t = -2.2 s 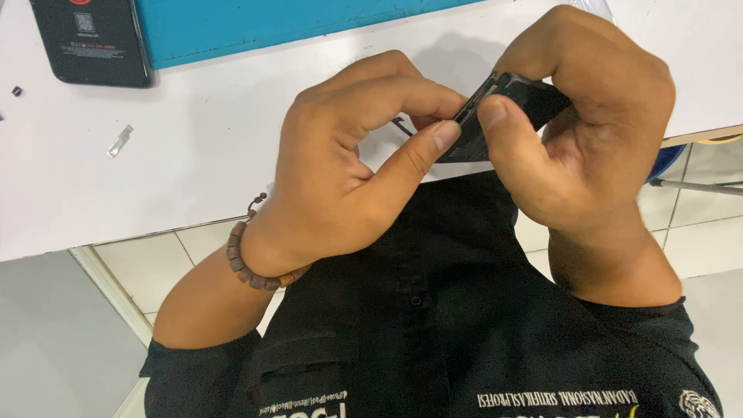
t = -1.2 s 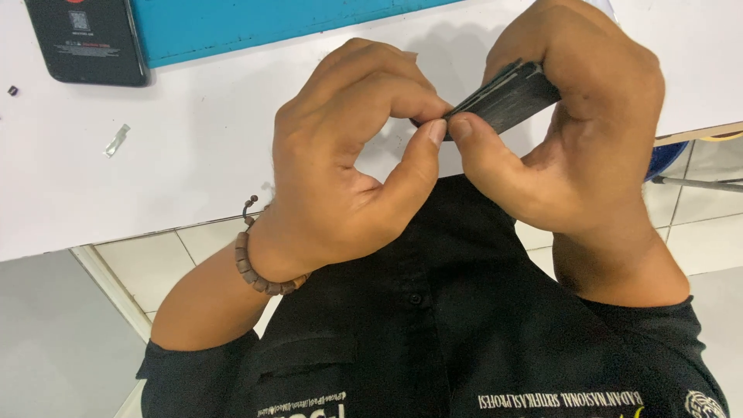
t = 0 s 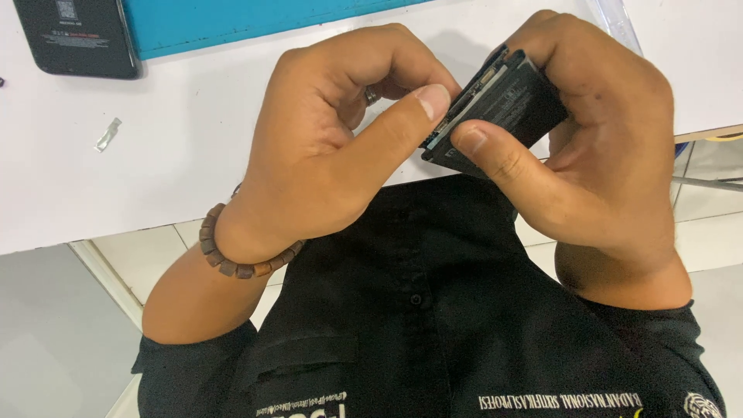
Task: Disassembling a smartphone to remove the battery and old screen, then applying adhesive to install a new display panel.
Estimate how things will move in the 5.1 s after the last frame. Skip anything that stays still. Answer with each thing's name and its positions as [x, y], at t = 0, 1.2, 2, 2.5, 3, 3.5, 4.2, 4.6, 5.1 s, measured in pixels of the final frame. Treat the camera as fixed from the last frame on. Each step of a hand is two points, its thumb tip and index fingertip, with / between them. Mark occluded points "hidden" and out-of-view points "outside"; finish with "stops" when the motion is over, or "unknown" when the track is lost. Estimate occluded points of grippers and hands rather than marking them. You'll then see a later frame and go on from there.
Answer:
black Mi phone battery: [497, 116] [488, 120] [491, 117] [484, 108] [468, 135] [472, 138] [468, 139] [467, 143] [481, 136]
left hand: [436, 90]/[447, 113] [448, 103]/[454, 109] [404, 101]/[435, 35] [444, 118]/[449, 79] [445, 110]/[462, 91] [449, 116]/[461, 97] [447, 120]/[474, 88] [444, 122]/[466, 92] [439, 129]/[446, 134]
right hand: [457, 120]/[502, 111] [474, 103]/[496, 110] [525, 95]/[536, 75] [504, 117]/[532, 92] [501, 148]/[507, 109] [503, 150]/[513, 115] [497, 156]/[509, 118] [511, 152]/[511, 116] [537, 116]/[530, 92]

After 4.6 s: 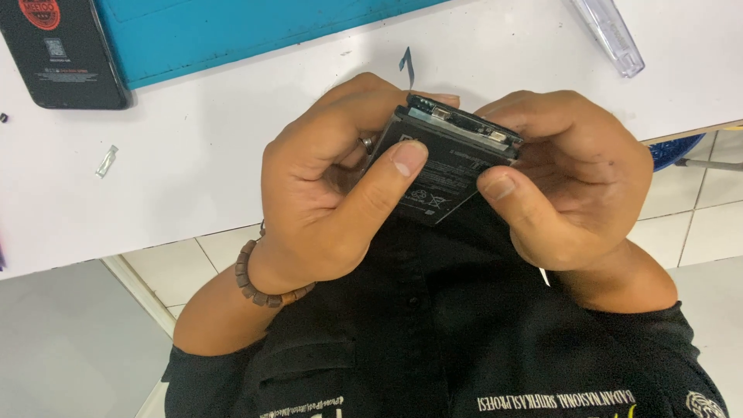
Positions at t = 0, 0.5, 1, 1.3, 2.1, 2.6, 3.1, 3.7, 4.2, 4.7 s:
black Mi phone battery: [443, 163] [459, 153] [461, 151] [465, 150] [471, 159] [471, 160] [470, 159] [470, 155] [457, 151] [447, 151]
left hand: [412, 148]/[436, 115] [410, 153]/[419, 156] [414, 155]/[417, 155] [411, 151]/[408, 163] [415, 168]/[418, 164] [417, 166]/[420, 161] [415, 164]/[417, 161] [417, 159]/[418, 161] [438, 155]/[448, 113] [437, 152]/[444, 126]
right hand: [492, 168]/[492, 129] [518, 130]/[513, 102] [526, 126]/[521, 98] [526, 131]/[521, 102] [517, 162]/[520, 122] [522, 167]/[519, 124] [523, 166]/[516, 120] [516, 156]/[513, 121] [501, 153]/[504, 119] [512, 135]/[489, 103]

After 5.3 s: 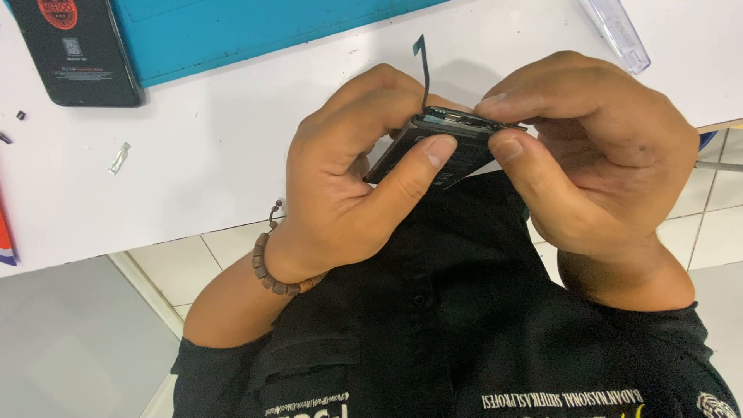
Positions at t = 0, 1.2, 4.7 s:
black Mi phone battery: [447, 143] [426, 152] [421, 102]
right hand: [498, 123]/[495, 107] [468, 136]/[483, 129] [432, 83]/[457, 7]

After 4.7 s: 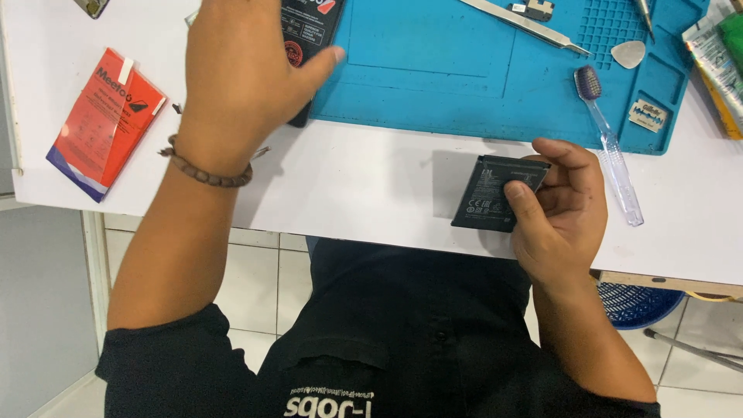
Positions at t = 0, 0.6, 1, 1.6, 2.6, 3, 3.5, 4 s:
black Mi phone battery: [499, 193] [474, 107] [462, 83] [472, 78] stops
opened smartphone with new screen: hidden [280, 42] [358, 21] [443, 40] [484, 86] [487, 85] [397, 24] [405, 19]
right hand: [514, 183]/[542, 147] [496, 72]/[496, 27] [471, 64]/[483, 14] [533, 33]/[544, 5] [498, 64]/[512, 65] [507, 75]/[521, 79] [444, 160]/outside [444, 136]/[493, 31]

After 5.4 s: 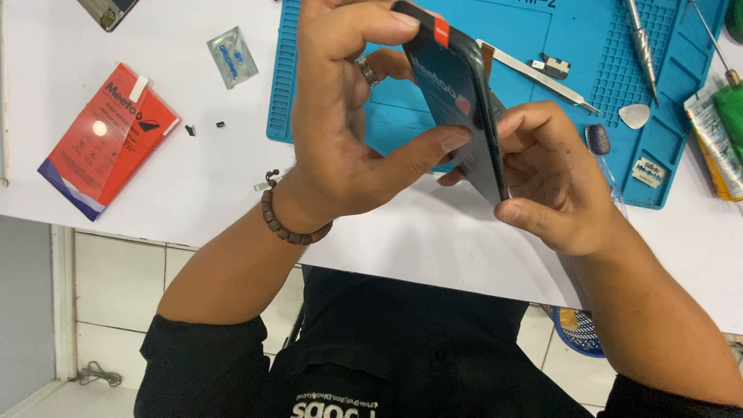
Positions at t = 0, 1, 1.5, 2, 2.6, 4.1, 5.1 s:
opened smartphone with new screen: [460, 102] [486, 140] [491, 161] [475, 148] [460, 154] [441, 111] [441, 112]
left hand: [459, 128]/[405, 39] [449, 150]/[410, 99] [447, 188]/[428, 134] [461, 196]/[438, 142] [471, 185]/[441, 179] [438, 131]/[390, 80] [421, 121]/[379, 75]
right hand: [504, 215]/[497, 139] [517, 229]/[508, 145] [520, 233]/[516, 148] [523, 222]/[514, 142] [512, 218]/[503, 140] [491, 207]/[504, 128] [497, 200]/[510, 126]

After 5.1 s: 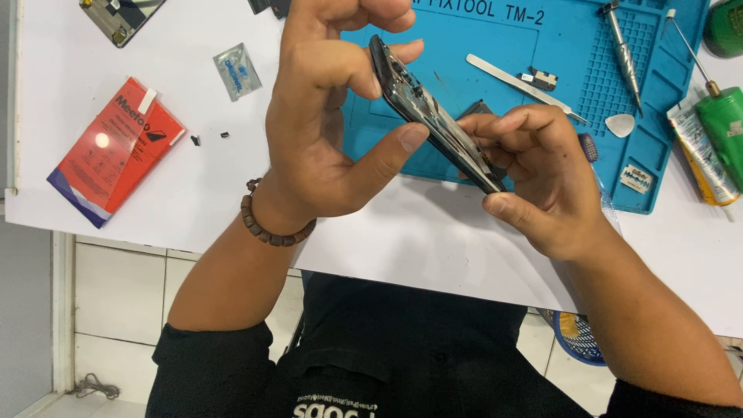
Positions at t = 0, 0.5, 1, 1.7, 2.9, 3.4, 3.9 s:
opened smartphone with new screen: [434, 118] [432, 117] [434, 111] [454, 110] [437, 92] [419, 102] [418, 91]
left hand: [414, 125]/[375, 84] [403, 128]/[373, 94] [406, 129]/[367, 35] [438, 176]/[408, 45] [420, 136]/[401, 23] [452, 140]/[413, 61] [454, 118]/[401, 45]
right hand: [490, 202]/[500, 132] [485, 202]/[497, 131] [483, 203]/[503, 132] [457, 201]/[486, 118] outside unknown

